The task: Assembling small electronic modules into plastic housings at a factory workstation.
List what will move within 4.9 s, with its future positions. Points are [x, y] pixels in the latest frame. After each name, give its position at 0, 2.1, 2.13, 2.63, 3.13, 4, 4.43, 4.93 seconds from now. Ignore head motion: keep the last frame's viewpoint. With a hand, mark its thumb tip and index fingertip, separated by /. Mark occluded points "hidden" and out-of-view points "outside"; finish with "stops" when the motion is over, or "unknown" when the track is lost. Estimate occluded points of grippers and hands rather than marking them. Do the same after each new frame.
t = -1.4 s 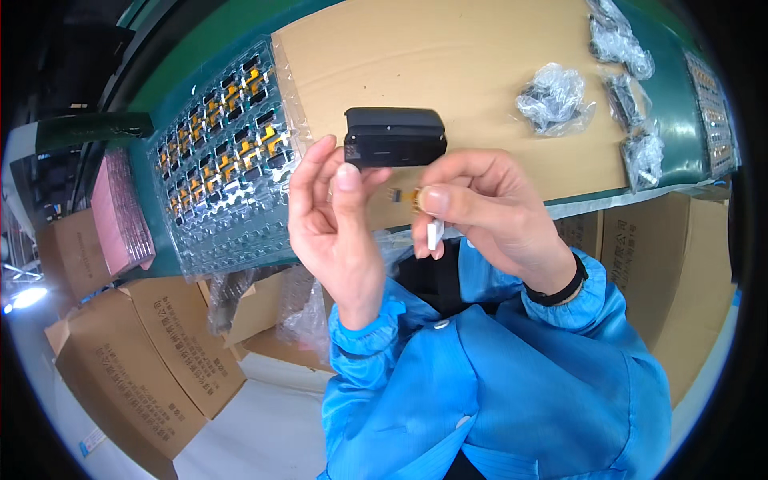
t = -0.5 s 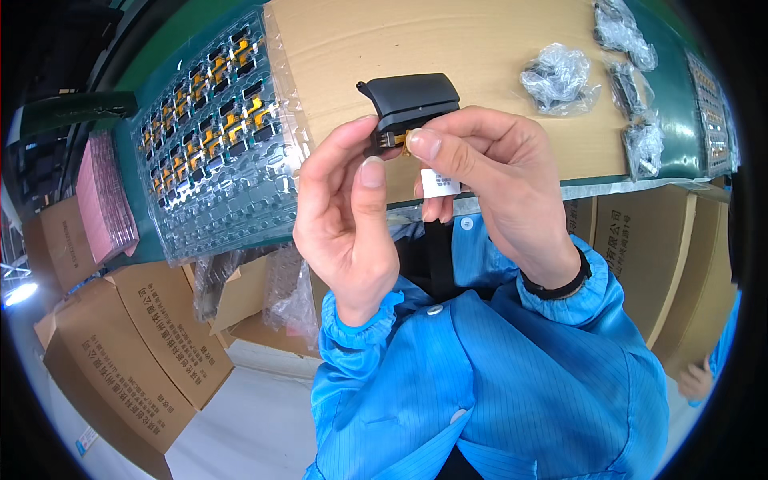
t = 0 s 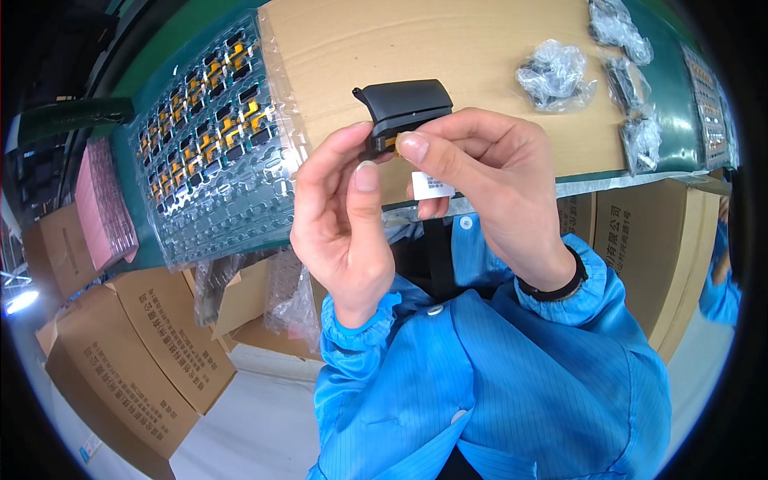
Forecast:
black plastic housing: [406, 110] [385, 134] [386, 134] [406, 139] [411, 124] stops
small display module with orange flex cable: [426, 173] [394, 168] [394, 168] [414, 169] [420, 152] [432, 146] [428, 146] [428, 141]
left hand: [366, 170]/[352, 126] [347, 151]/[319, 130] [349, 152]/[318, 131] [372, 154]/[351, 140] [401, 155]/[389, 155] [414, 154]/[416, 143] [266, 283]/[266, 279] [251, 301]/[245, 300]
right hand: [413, 143]/[406, 144] [428, 123]/[407, 149] [429, 121]/[406, 147] [433, 151]/[422, 164] [432, 163]/[428, 181] [434, 163]/[438, 167] [439, 157]/[443, 166] [442, 152]/[445, 160]

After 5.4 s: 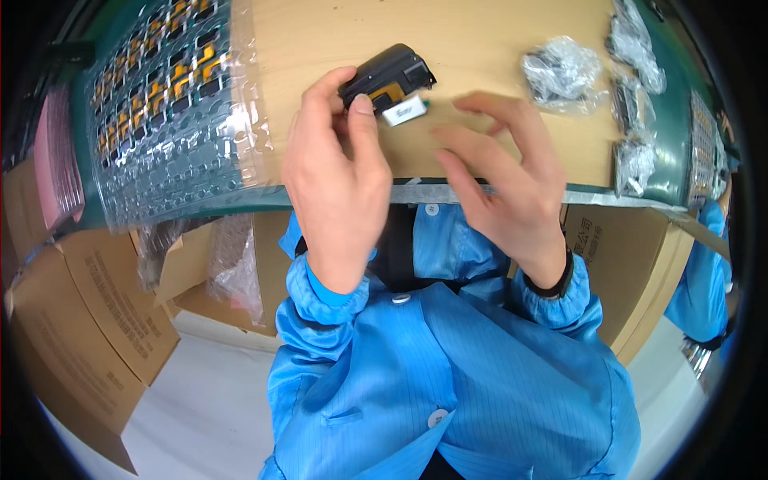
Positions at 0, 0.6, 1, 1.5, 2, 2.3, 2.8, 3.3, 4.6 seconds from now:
black plastic housing: [386, 78] [412, 123] [406, 121] [415, 129] [409, 114] [392, 116] [376, 95] [333, 106] hidden
small display module with orange flex cable: [398, 104] [394, 168] [401, 160] [394, 169] [410, 145] [392, 148] [375, 120] [338, 143] hidden
black plastic housing: [558, 76] [558, 76] [558, 76] [558, 76] [558, 76] [558, 76] [558, 76] [558, 76] [417, 75]
clear plastic bag: [563, 74] [563, 74] [563, 74] [563, 74] [563, 74] [563, 74] [563, 74] [563, 74] [472, 32]
left hand: [357, 108]/[344, 85] [335, 125]/[344, 85] [331, 121]/[338, 80] [332, 145]/[333, 91] [373, 147]/[345, 94] [343, 134]/[317, 95] [340, 115]/[300, 78] [339, 154]/[291, 120] [450, 81]/[419, 33]
right hand: [456, 153]/[456, 135] [438, 187]/[426, 163] [427, 213]/[418, 182] [428, 195]/[432, 169] [444, 150]/[469, 112] [442, 148]/[448, 125] [415, 107]/[404, 105] [384, 143]/[387, 129] [562, 3]/outside

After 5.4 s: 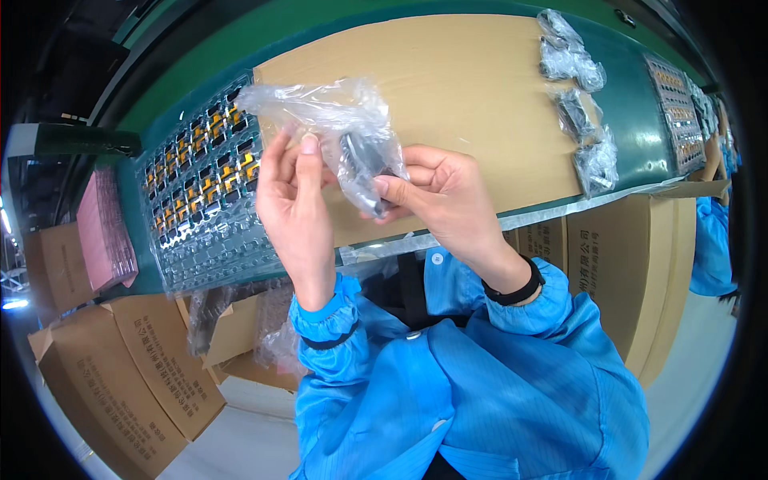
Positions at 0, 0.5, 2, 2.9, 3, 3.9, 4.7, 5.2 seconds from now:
black plastic housing: [364, 166] [325, 152] [408, 154] [384, 192] stops
clear plastic bag: [340, 130] [277, 140] [277, 337] [268, 330] stops
small display module with orange flex cable: hidden hidden [176, 227] [179, 224] [180, 224] [325, 269] [379, 264] [425, 232]
left hand: [309, 144]/[300, 129] [259, 152]/[264, 143] [277, 355]/[266, 348] [183, 225]/[181, 236] [185, 226]/[182, 236] [319, 272]/[317, 254] [258, 322]/[255, 325] [343, 247]/[327, 235]
right hand: [378, 185]/[369, 171] [391, 188]/[385, 161] [436, 166]/[418, 147] [404, 168]/[396, 152] [399, 176]/[392, 161] [322, 253]/[333, 287] [388, 279]/[390, 267] [434, 224]/[430, 219]

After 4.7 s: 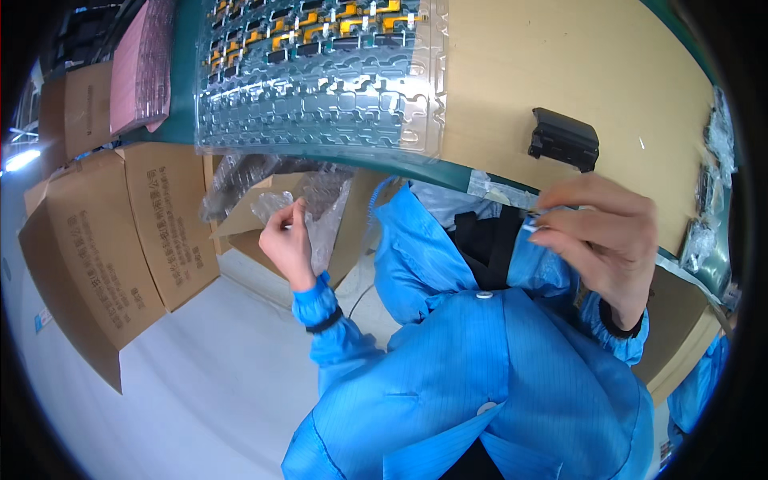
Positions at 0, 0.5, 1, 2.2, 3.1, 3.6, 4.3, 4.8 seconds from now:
black plastic housing: [564, 139] [564, 139] [586, 150] [584, 143] [590, 143] [584, 144] [571, 130] [569, 115]
small display module with orange flex cable: [532, 222] [590, 216] [595, 201] [586, 169] [591, 174] [585, 181] [576, 157] [573, 149]
left hand: [301, 205]/[295, 206] [489, 175]/[475, 150] [564, 171]/[562, 133] [545, 154]/[543, 128] [551, 127]/[546, 117] [556, 139]/[542, 126] [532, 120]/[512, 99] [541, 144]/[538, 135]
right hand: [536, 247]/[546, 235] [605, 216]/[602, 207] [599, 180]/[586, 182] [582, 168]/[601, 148] [615, 162]/[592, 162] [614, 164]/[586, 161] [574, 167]/[552, 180] [568, 159]/[554, 176]

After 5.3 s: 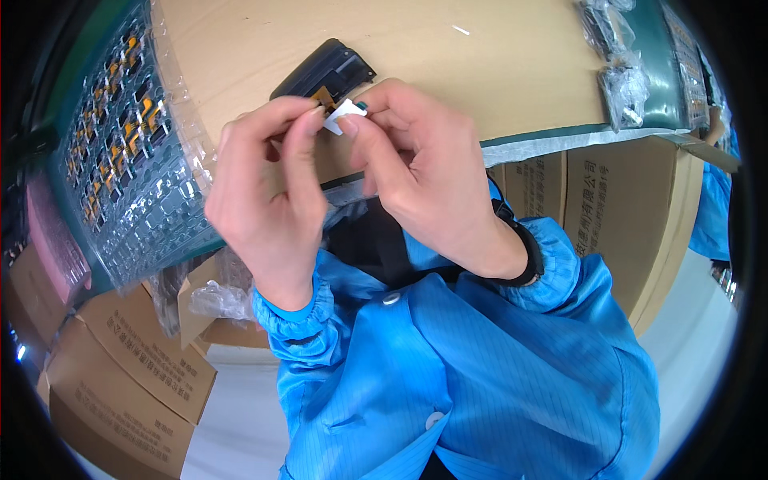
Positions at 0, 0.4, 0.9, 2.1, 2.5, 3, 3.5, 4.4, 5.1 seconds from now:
black plastic housing: [324, 74] [325, 77] [284, 98] [325, 90] [322, 99] [347, 83] [328, 95] [297, 101] hidden
small display module with orange flex cable: [340, 110] [353, 109] [307, 118] [333, 119] [331, 154] [356, 129] [329, 135] [312, 131] hidden
left hand: [304, 120]/[297, 112] [325, 115]/[325, 108] [198, 288]/[201, 282] [287, 105]/[292, 74] [267, 138]/[255, 87] [318, 139]/[276, 94] [281, 132]/[246, 98] [309, 128]/[216, 127] [278, 133]/[177, 96]
right hand: [355, 127]/[360, 130] [357, 125]/[367, 131] [362, 115]/[375, 126] [423, 139]/[378, 119] [399, 150]/[385, 124] [402, 129]/[405, 92] [369, 121]/[362, 111] [364, 99]/[362, 92] unknown

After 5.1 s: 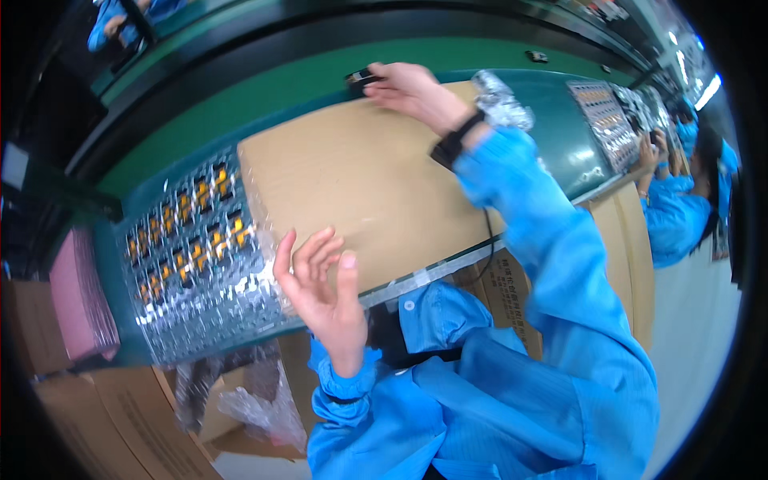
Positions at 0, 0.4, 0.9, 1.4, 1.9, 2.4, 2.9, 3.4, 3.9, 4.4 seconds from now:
black plastic housing: [365, 82] [340, 55] [340, 55] hidden hidden hidden hidden hidden hidden hidden
small display module with orange flex cable: [364, 84] [340, 57] [340, 57] hidden hidden hidden hidden hidden hidden hidden
black plastic housing: [498, 108] [498, 108] [379, 187] [330, 237] [371, 250] [364, 193] [373, 205] [381, 205] [350, 240] [303, 219]
clear plastic bag: [499, 106] [489, 111] [408, 180] [361, 234] [339, 242] [321, 183] [355, 206] [381, 189] [335, 233] [271, 264]
left hand: [345, 258]/[290, 233] [302, 322]/[270, 308] [374, 241]/[345, 216] [353, 235]/[310, 211] [377, 251]/[361, 225] [337, 217]/[328, 213] [330, 191]/[333, 194] [364, 208]/[355, 200] [315, 192]/[297, 187] [197, 309]/[190, 292]
right hand: [369, 65]/[369, 75] [462, 88]/[475, 83] [435, 156]/[436, 169] [428, 187]/[429, 179] [389, 230]/[384, 229] [394, 232]/[393, 198] [386, 227]/[381, 212] [396, 218]/[394, 192] [379, 253]/[381, 202] [345, 278]/[330, 211]

